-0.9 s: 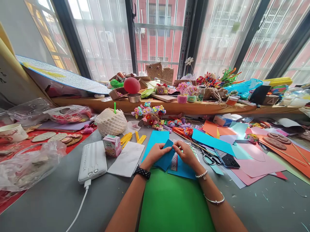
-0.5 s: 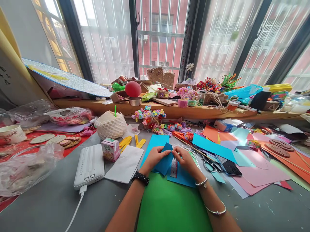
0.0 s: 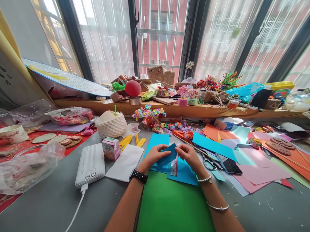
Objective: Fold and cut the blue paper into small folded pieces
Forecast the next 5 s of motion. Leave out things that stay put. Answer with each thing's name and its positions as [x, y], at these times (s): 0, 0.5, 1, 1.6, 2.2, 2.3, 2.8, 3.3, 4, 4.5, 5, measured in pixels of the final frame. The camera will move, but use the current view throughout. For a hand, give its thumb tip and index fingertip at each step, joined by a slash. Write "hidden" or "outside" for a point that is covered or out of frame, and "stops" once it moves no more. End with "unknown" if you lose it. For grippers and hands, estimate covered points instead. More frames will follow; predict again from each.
small folded blue paper: [168, 155] [167, 142] [170, 140] [172, 141] [173, 140] [172, 141] [169, 140] [168, 142] [165, 141] stops
left hand: [172, 152]/[169, 150] [173, 151]/[170, 155] [168, 145]/[165, 146] [171, 147]/[165, 142] [173, 150]/[167, 143] [173, 150]/[167, 143] [173, 152]/[165, 143] [174, 154]/[167, 145] [172, 150]/[163, 141] stops
right hand: [175, 148]/[178, 153] [175, 147]/[178, 153] [174, 148]/[173, 151] [173, 152]/[172, 153] [174, 150]/[174, 151] [173, 150]/[174, 151] [174, 149]/[176, 143] [173, 150]/[176, 153] [171, 152]/[174, 155] stops

